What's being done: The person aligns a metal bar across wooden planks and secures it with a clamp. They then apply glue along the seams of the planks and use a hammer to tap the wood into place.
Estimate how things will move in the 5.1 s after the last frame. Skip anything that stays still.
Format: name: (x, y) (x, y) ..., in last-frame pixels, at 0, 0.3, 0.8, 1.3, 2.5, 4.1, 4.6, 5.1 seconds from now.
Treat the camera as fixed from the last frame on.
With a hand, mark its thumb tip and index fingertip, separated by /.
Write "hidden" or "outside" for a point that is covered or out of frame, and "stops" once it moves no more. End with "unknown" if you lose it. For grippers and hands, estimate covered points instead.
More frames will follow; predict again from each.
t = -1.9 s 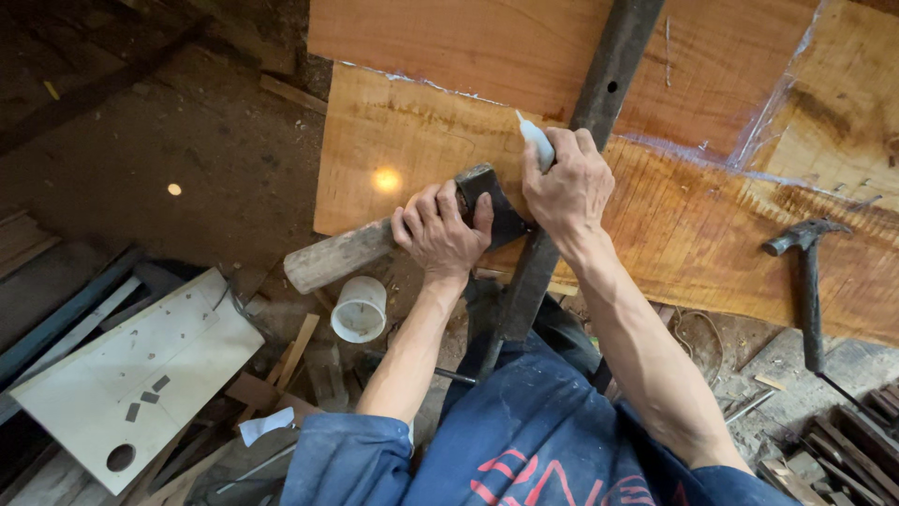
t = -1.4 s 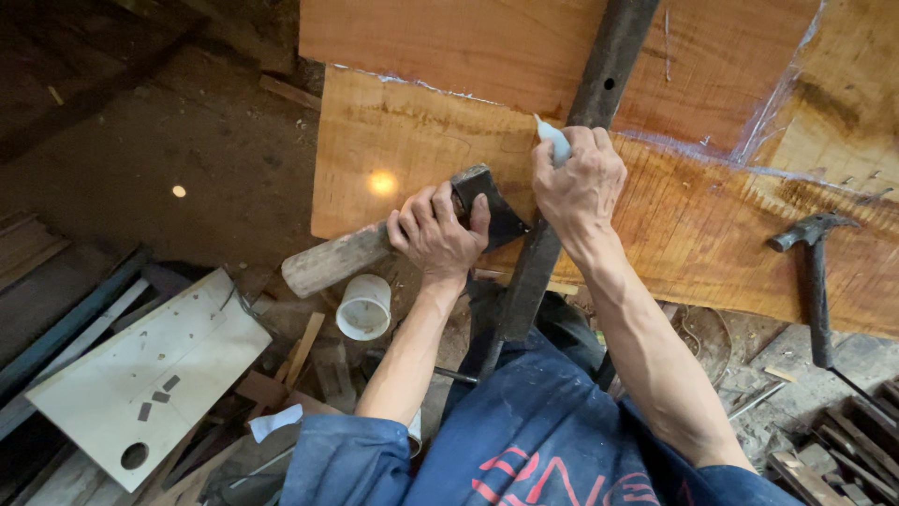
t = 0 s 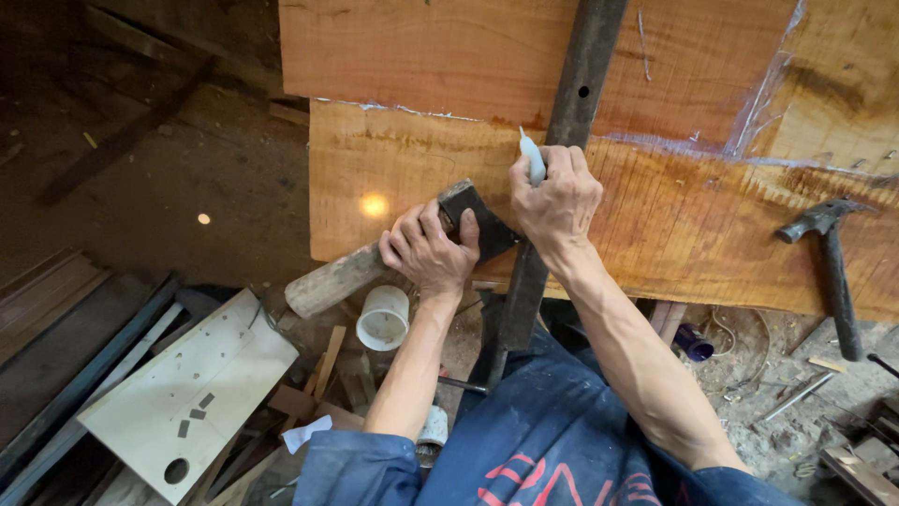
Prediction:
small white glue bottle: (532, 157) (542, 159) (541, 167) (631, 240) (542, 147) (657, 400) outside outside
right hand: (527, 155)/(539, 154) (535, 155)/(547, 161) (535, 167)/(547, 167) (626, 247)/(629, 234) (539, 150)/(558, 139) (649, 408)/(653, 392) outside outside

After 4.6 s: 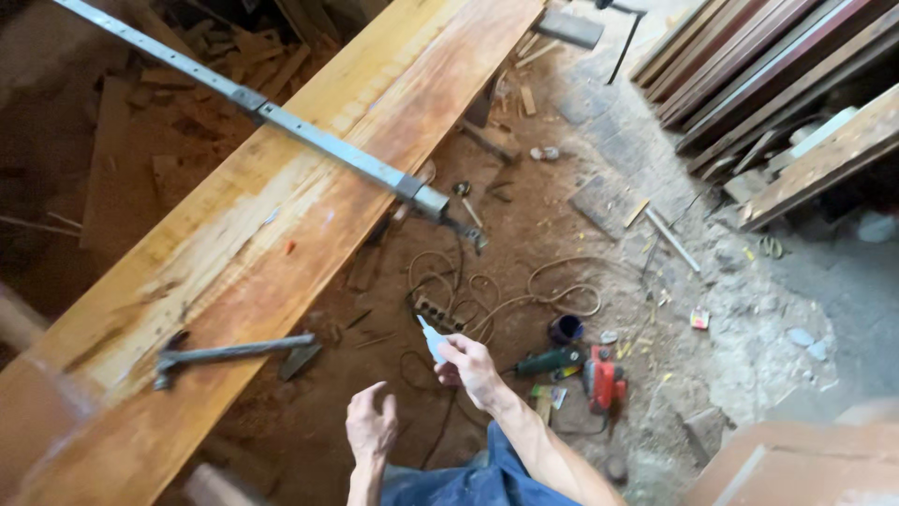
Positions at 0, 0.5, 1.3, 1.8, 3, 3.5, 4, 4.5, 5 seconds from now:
small white glue bottle: (437, 344) (578, 232) (623, 50) outside outside outside stops
left hand: (388, 395)/(379, 383) (532, 232)/(532, 228) (585, 73)/(585, 73) outside outside stops
right hand: (443, 345)/(437, 346) (586, 236)/(580, 236) (627, 49)/(621, 53) outside outside outside outside outside outside

